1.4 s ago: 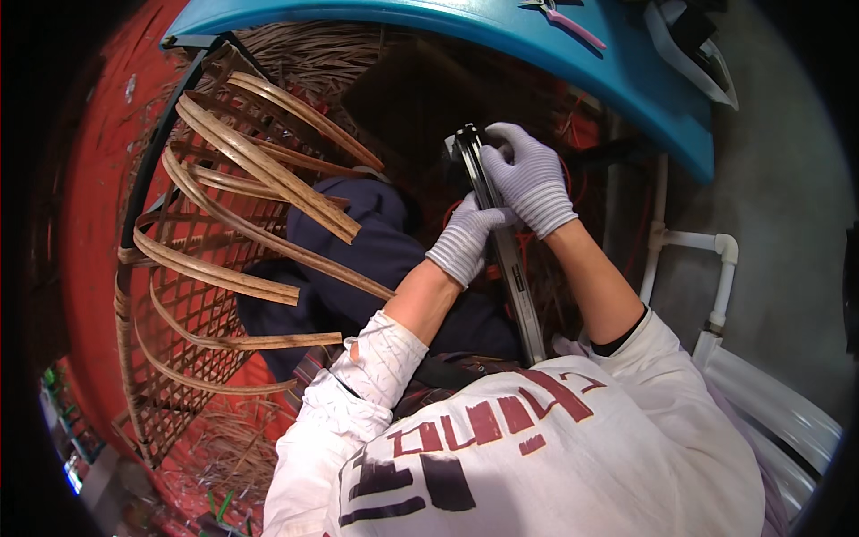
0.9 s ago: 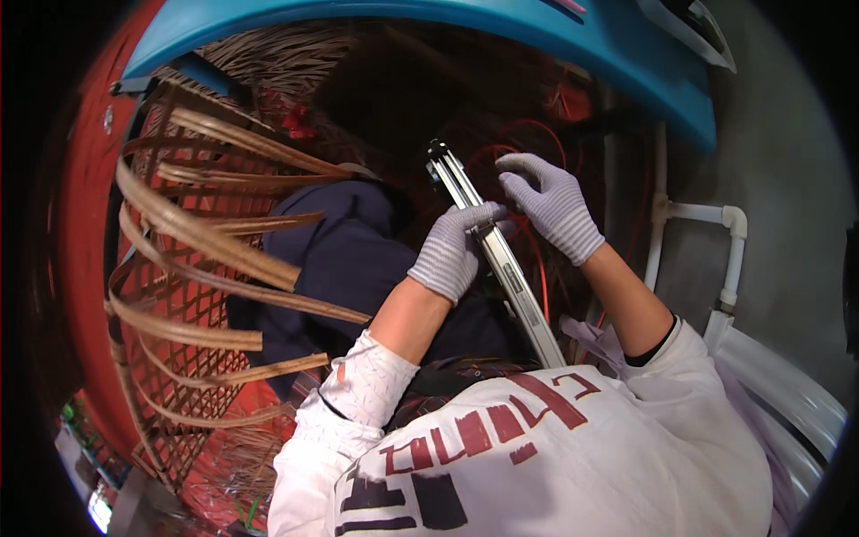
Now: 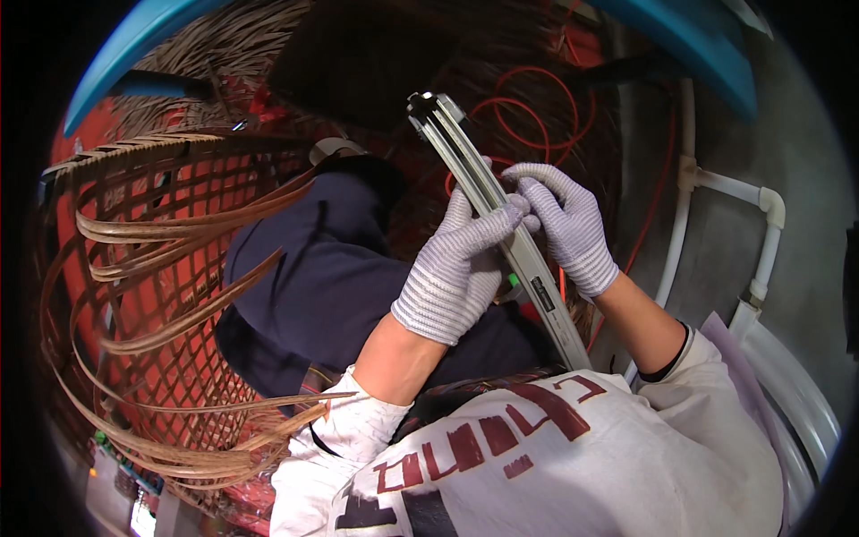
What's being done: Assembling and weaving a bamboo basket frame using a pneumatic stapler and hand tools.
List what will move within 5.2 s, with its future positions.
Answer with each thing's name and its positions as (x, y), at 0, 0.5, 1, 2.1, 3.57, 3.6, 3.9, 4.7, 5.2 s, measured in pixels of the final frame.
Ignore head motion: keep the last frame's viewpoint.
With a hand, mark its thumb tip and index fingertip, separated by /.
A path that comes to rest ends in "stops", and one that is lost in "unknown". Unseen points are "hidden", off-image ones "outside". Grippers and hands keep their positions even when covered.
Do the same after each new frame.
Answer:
small strip of staples: hidden hidden hidden outside hidden hidden hidden hidden (483, 147)
left hand: (516, 212)/(498, 169) (522, 223)/(488, 162) (503, 230)/(475, 174) (502, 223)/(475, 173) (510, 223)/(481, 172) (513, 222)/(483, 169) (513, 219)/(484, 169) (512, 219)/(495, 172) (511, 214)/(489, 177)
right hand: (526, 183)/(510, 175) (537, 200)/(519, 194) (700, 28)/(695, 16) outside outside outside (487, 87)/(456, 52) (473, 181)/(464, 152) (499, 151)/(492, 131)

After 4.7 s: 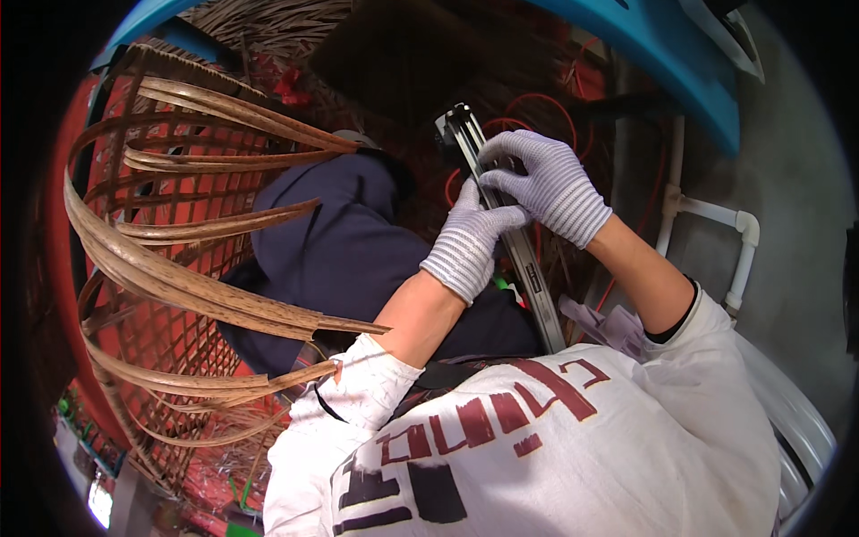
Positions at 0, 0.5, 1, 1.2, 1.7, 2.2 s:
small strip of staples: hidden (505, 149) (499, 182) (504, 182) hidden hidden
left hand: (523, 212)/(509, 174) (523, 207)/(504, 177) (501, 182)/(505, 183) (512, 189)/(510, 180) (512, 206)/(506, 192) (524, 219)/(511, 193)
right hand: (491, 177)/(487, 152) (519, 154)/(514, 137) (517, 184)/(509, 174) (522, 183)/(514, 173) (509, 191)/(501, 183) (513, 195)/(505, 183)

